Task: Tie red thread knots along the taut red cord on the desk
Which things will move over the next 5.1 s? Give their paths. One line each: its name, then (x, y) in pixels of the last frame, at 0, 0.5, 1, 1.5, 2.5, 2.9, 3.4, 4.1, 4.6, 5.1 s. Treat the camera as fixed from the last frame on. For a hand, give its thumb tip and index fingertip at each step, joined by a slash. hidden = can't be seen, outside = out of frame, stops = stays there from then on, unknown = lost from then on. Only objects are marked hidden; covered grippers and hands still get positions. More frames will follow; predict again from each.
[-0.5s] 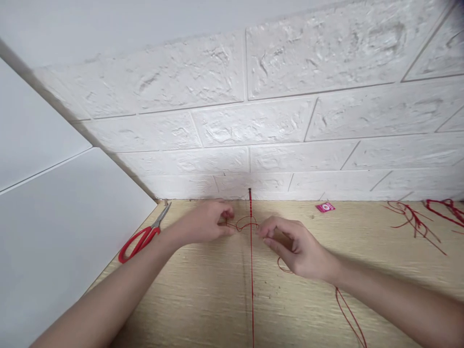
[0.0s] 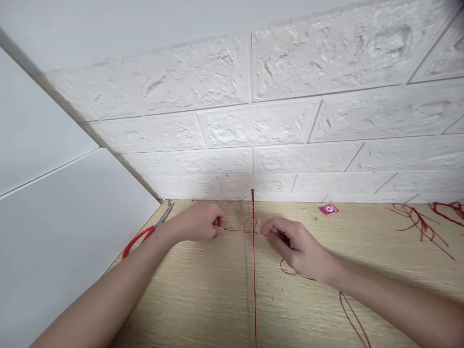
thin red knotting thread: (251, 228) (252, 224) (255, 223) (253, 224) (256, 222) stops
left hand: (217, 231)/(218, 235) (205, 228)/(208, 229) (251, 227)/(254, 213) (246, 214)/(250, 219) (250, 222)/(252, 227) (252, 225)/(252, 231) (252, 222)/(247, 231) (251, 222)/(246, 233) (253, 221)/(248, 234) (252, 222)/(251, 233)
right hand: (272, 235)/(264, 239) (271, 234)/(275, 240) (268, 232)/(269, 234) (273, 231)/(263, 214) (268, 228)/(260, 210) (265, 226)/(254, 211) (265, 223)/(262, 223) (265, 223)/(271, 233) stops

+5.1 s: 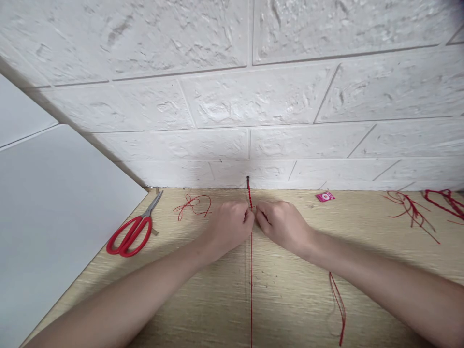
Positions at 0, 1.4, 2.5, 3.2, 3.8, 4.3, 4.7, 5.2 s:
left hand: (246, 211)/(245, 223) (247, 211)/(244, 219) (245, 207)/(246, 213) (245, 207)/(248, 213) (232, 196)/(229, 199) (204, 223)/(198, 204) (199, 226)/(216, 198) (220, 227)/(217, 221)
right hand: (260, 211)/(264, 221) (259, 210)/(264, 217) (257, 209)/(255, 209) (255, 208)/(253, 210) (263, 212)/(255, 205) (273, 199)/(266, 195) (302, 203)/(299, 202) (337, 266)/(338, 246)

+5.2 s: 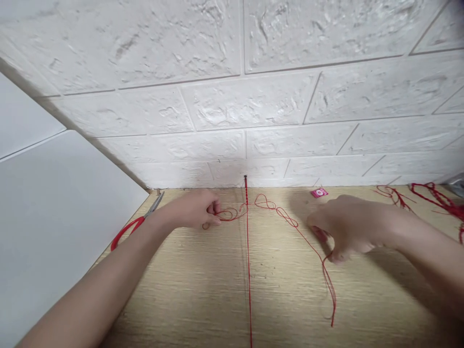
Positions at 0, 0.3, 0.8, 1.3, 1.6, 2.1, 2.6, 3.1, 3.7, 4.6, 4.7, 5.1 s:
thin red knotting thread: (248, 206) (247, 206) (275, 223) (273, 226) (273, 225) (265, 225) (262, 221) (262, 222) (261, 221) stops
left hand: (221, 224)/(217, 218) (213, 224)/(208, 227) (258, 226)/(262, 228) (244, 212)/(244, 210) (243, 211)/(251, 209) (242, 214)/(250, 208) (239, 212)/(244, 205) (241, 212)/(248, 210) (240, 208)/(237, 213) (241, 217)/(241, 218) (242, 215)/(243, 218) (240, 211)/(233, 222)
right hand: (331, 257)/(331, 237) (314, 238)/(325, 239) (315, 225)/(318, 232) (313, 228)/(303, 229) (278, 208)/(274, 208) (254, 231)/(252, 231) (251, 229)/(251, 226) (256, 243)/(249, 234) (254, 237)/(248, 232) (254, 231)/(247, 230) stops

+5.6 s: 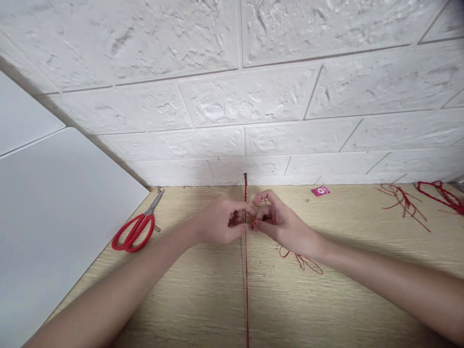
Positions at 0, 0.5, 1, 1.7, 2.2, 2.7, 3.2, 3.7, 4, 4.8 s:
thin red knotting thread: (255, 218) (254, 219) (253, 217) (254, 215) (255, 208) stops
left hand: (247, 226)/(254, 223) (247, 223)/(248, 226) (241, 213)/(238, 220) (251, 217)/(248, 218) (243, 206)/(241, 211) (247, 207)/(244, 218) (241, 209)/(233, 217) (252, 217)/(253, 216) (250, 210)/(246, 217) (243, 205)/(248, 205)
right hand: (255, 224)/(253, 206) (255, 224)/(253, 203) (255, 225)/(251, 209) (251, 223)/(252, 225) (253, 224)/(256, 237) (258, 224)/(259, 237) (262, 221)/(255, 220) (265, 222)/(261, 225) (263, 220)/(261, 225) (271, 219)/(265, 222)

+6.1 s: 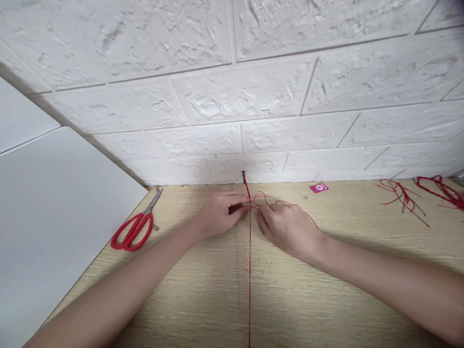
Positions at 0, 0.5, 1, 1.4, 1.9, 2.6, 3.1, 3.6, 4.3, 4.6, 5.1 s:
thin red knotting thread: (254, 203) (249, 201) (249, 202) (247, 197) (247, 200) (243, 200) (242, 203) (244, 202) (243, 210) stops
left hand: (247, 208)/(255, 204) (232, 184)/(232, 189) (233, 206)/(230, 206) (212, 161)/(212, 170) (222, 194)/(213, 201) (199, 154)/(195, 166) (193, 196)/(181, 202) (231, 201)/(227, 198) (218, 220)/(216, 223) (215, 215)/(210, 217) (223, 214)/(228, 209)
right hand: (264, 214)/(268, 221) (264, 214)/(266, 219) (267, 209)/(267, 210) (264, 209)/(264, 214) (262, 208)/(260, 214) (264, 209)/(261, 215) (267, 208)/(257, 203) (260, 206)/(263, 213) (268, 236)/(271, 244) (270, 235)/(275, 240) (268, 234)/(274, 238)

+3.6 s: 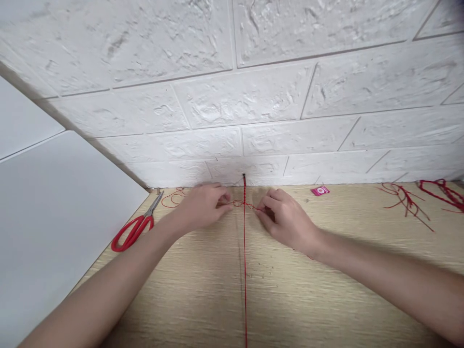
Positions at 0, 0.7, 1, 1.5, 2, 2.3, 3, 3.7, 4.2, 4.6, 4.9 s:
left hand: (232, 204)/(227, 201) (219, 223)/(216, 227) (216, 218)/(211, 220) (224, 217)/(229, 212) (233, 211)/(232, 218) (231, 211)/(231, 216) (226, 213)/(227, 217) (232, 200)/(235, 194) (240, 205)/(244, 194) (242, 207)/(245, 206) (242, 207)/(242, 212)
right hand: (261, 209)/(264, 217) (269, 239)/(272, 247) (271, 239)/(276, 244) (269, 237)/(275, 242) (269, 239)/(273, 242) (270, 239)/(274, 242) (267, 219)/(271, 223) (266, 207)/(264, 201) (252, 209)/(243, 191) (252, 207)/(253, 209) (252, 208)/(255, 213)

